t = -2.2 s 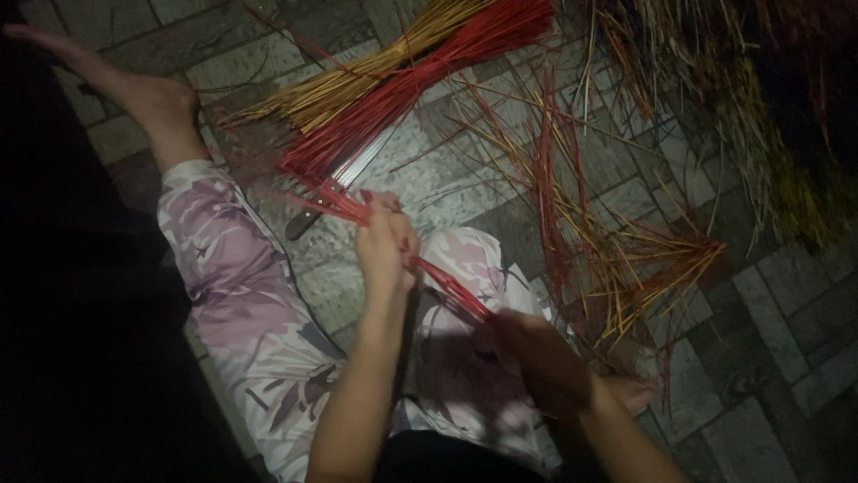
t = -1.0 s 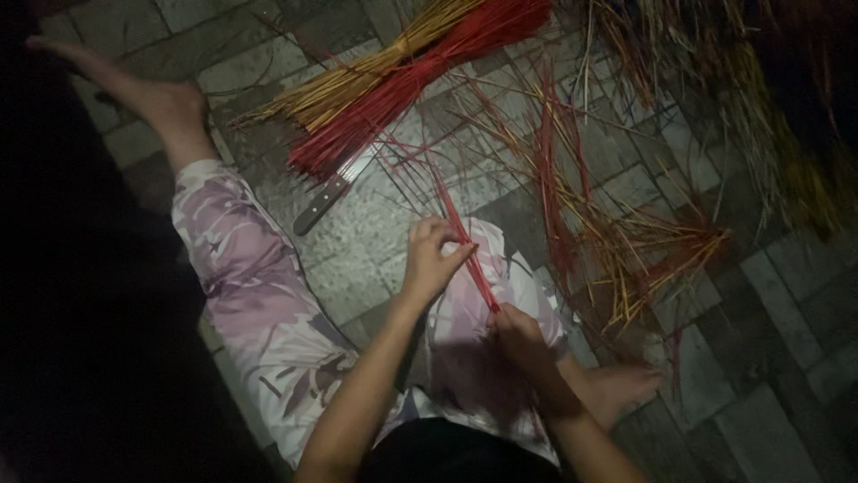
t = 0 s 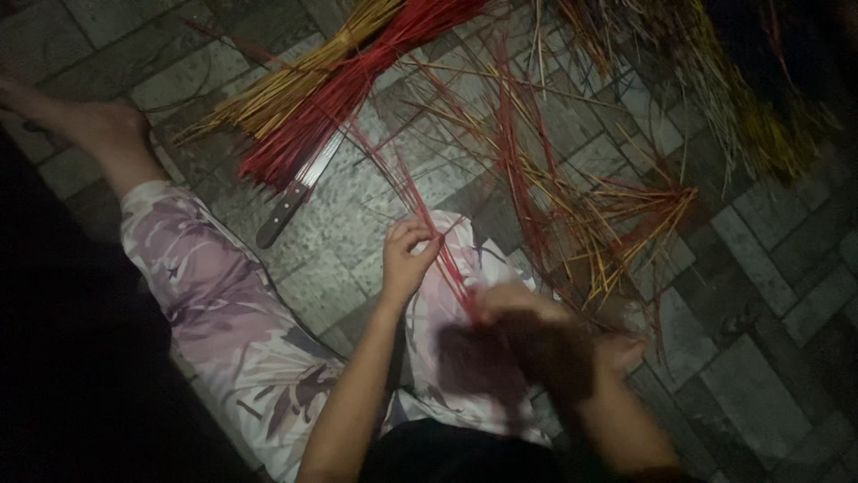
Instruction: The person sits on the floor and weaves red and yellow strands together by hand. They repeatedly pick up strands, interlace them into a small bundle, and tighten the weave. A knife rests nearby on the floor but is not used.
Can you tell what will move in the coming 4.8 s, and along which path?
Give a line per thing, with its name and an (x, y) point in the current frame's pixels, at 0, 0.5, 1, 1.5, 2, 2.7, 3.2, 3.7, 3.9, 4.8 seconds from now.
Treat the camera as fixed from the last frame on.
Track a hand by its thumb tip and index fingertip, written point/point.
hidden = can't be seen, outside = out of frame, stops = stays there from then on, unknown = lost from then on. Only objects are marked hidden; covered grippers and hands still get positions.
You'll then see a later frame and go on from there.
red woven strand bundle: (442, 248) (438, 239) (441, 238) (440, 241) (446, 238) (444, 236) (445, 235) stops
single yellow strand: hidden (527, 158) (584, 149) (604, 174) (485, 226) (493, 212) (454, 231) stops
left hand: (441, 241)/(433, 237) (437, 241)/(432, 239) (440, 239)/(433, 236) (440, 242)/(434, 239) (449, 258)/(438, 236) (439, 240)/(437, 235) stops
right hand: (483, 279)/(486, 290) (536, 168)/(537, 162) (602, 147)/(598, 146) (614, 158)/(614, 153) (470, 234)/(467, 227) (530, 202)/(527, 192) (454, 235)/(455, 230) (458, 235)/(460, 228) (458, 233)/(458, 226) (453, 221)/(449, 217)

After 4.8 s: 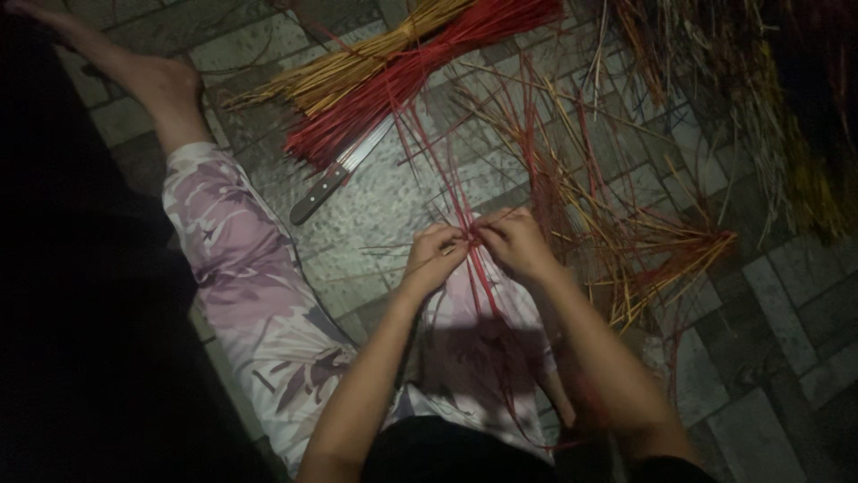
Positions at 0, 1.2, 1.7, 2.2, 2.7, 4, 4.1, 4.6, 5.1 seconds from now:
red woven strand bundle: (472, 237) (471, 236) (472, 242) (466, 248) (460, 254) (468, 273) (466, 273) (445, 238) (447, 246)
single yellow strand: (475, 237) (505, 255) (487, 242) (446, 259) (396, 295) (433, 289) (433, 289) (422, 260) (422, 266)
left hand: (466, 244)/(466, 237) (458, 241)/(467, 232) (466, 240)/(459, 230) (473, 261)/(476, 252) (475, 269)/(469, 264) (486, 282)/(474, 284) (485, 280)/(474, 282) (477, 238)/(462, 240) (485, 249)/(455, 241)
right hand: (480, 230)/(477, 226) (478, 226)/(478, 218) (475, 245)/(478, 223) (472, 245)/(471, 235) (478, 296)/(474, 281) (459, 242)/(458, 238) (458, 234)/(458, 229) (495, 237)/(495, 222) (470, 264)/(469, 253)

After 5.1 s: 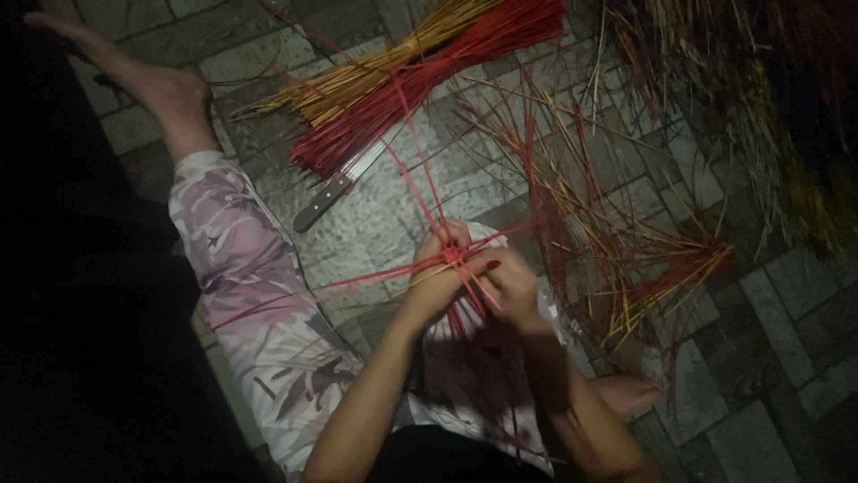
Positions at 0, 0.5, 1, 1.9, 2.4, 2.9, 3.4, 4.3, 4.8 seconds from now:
red woven strand bundle: (453, 255) (453, 259) (449, 254) (437, 263) (437, 263) (422, 250) (432, 266) (470, 265) (472, 263)
single yellow strand: (429, 275) (422, 284) (418, 283) (410, 295) (398, 297) (370, 315) (332, 176) hidden hidden
left hand: (491, 259)/(461, 251) (484, 260)/(453, 254) (473, 250)/(454, 237) (462, 276)/(453, 259) (451, 272)/(446, 264) (437, 249)/(435, 241) (391, 205)/(414, 228) (454, 230)/(431, 203) (475, 260)/(465, 259)
right hand: (476, 274)/(475, 263) (475, 271)/(471, 261) (469, 264)/(468, 254) (469, 288)/(473, 307) (480, 306)/(476, 326) (453, 293)/(441, 267) (499, 326)/(488, 341) (488, 374)/(487, 359) (522, 307)/(523, 302)

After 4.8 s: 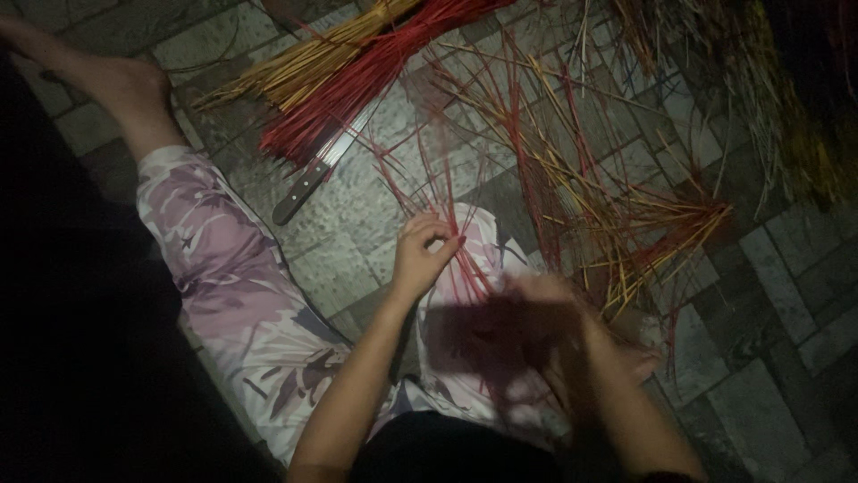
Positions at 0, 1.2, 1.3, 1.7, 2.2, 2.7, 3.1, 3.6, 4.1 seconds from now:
single yellow strand: hidden (621, 220) (530, 228) (481, 231) (484, 233) (440, 242) stops
left hand: (460, 241)/(450, 240) (463, 243)/(456, 237) (465, 245)/(458, 238) (455, 241)/(454, 233) (454, 241)/(455, 233) (450, 240)/(452, 231) (452, 239)/(453, 231) (450, 236)/(441, 221) (449, 235)/(448, 222)
right hand: (512, 285)/(513, 280) (646, 221)/(649, 210) (552, 239)/(545, 227) (497, 232)/(494, 226) (533, 218)/(533, 210) (470, 235)/(474, 230) (468, 235)/(471, 225) (465, 246)/(464, 238) (467, 241)/(465, 233)

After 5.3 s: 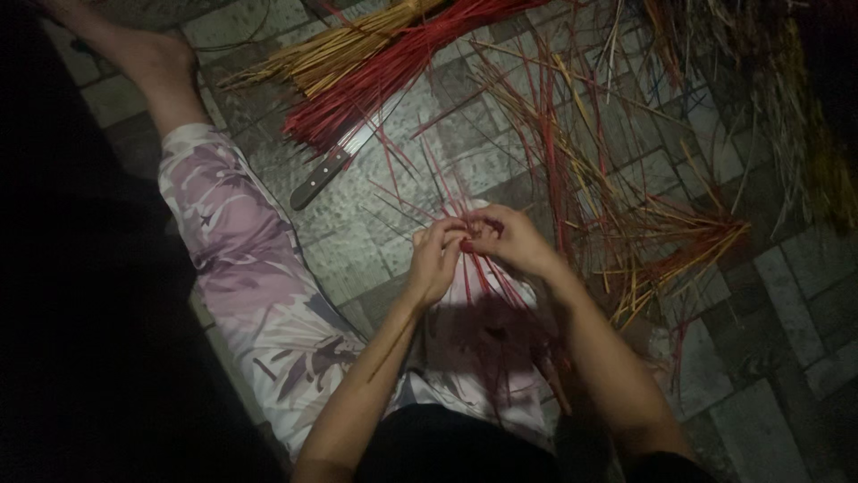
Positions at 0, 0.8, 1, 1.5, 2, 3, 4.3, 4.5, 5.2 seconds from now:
red woven strand bundle: (468, 241) (466, 236) (466, 239) (455, 244) (451, 263) (428, 238) (449, 242) (463, 244) (464, 239)
single yellow strand: (418, 306) (491, 267) (477, 256) (452, 268) (421, 284) hidden hidden hidden hidden
left hand: (458, 241)/(460, 224) (457, 260)/(456, 249) (455, 246)/(441, 238) (479, 267)/(472, 256) (491, 261)/(473, 261) (456, 232)/(445, 231) (439, 187)/(438, 197) (420, 204)/(364, 191) (468, 242)/(458, 239)
right hand: (469, 246)/(468, 221) (470, 228)/(472, 224) (478, 229)/(475, 225) (498, 290)/(482, 273) (512, 256)/(507, 246) (489, 252)/(480, 230) (496, 314)/(485, 324) (487, 318)/(485, 315) (579, 186)/(578, 182)

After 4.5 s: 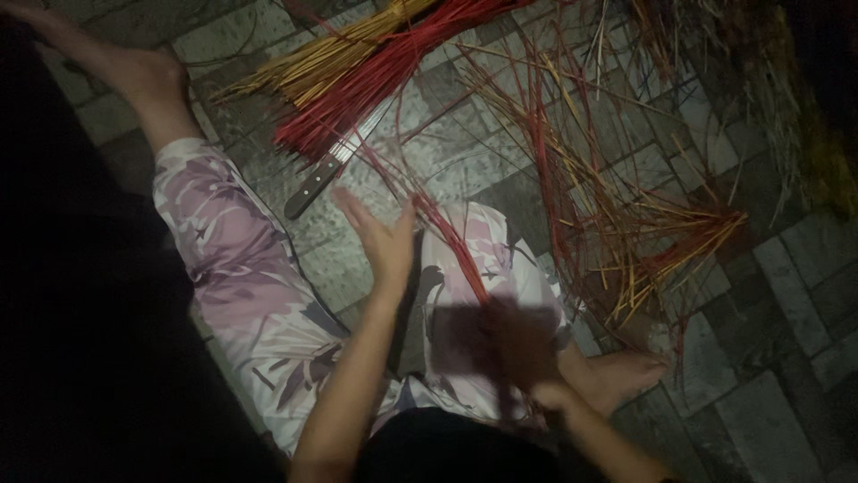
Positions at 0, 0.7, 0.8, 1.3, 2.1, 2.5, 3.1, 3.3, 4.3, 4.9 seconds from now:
single yellow strand: hidden (583, 141) (585, 142) (579, 125) (533, 222) (501, 235) (517, 233) (517, 236) (515, 217) (441, 243)
left hand: (410, 208)/(353, 197) (460, 243)/(450, 241) (455, 244)/(447, 240) (456, 244)/(449, 239) (461, 246)/(458, 236) (456, 243)/(458, 237) (461, 248)/(458, 239) (456, 244)/(456, 236) stops
right hand: (482, 318)/(482, 316) (571, 181)/(570, 177) (581, 171)/(577, 167) (570, 156)/(575, 154) (529, 227)/(527, 219) (477, 243)/(474, 233) (489, 235)/(494, 227) (480, 237)/(486, 229) (475, 245)/(473, 230) (472, 236)/(470, 230)

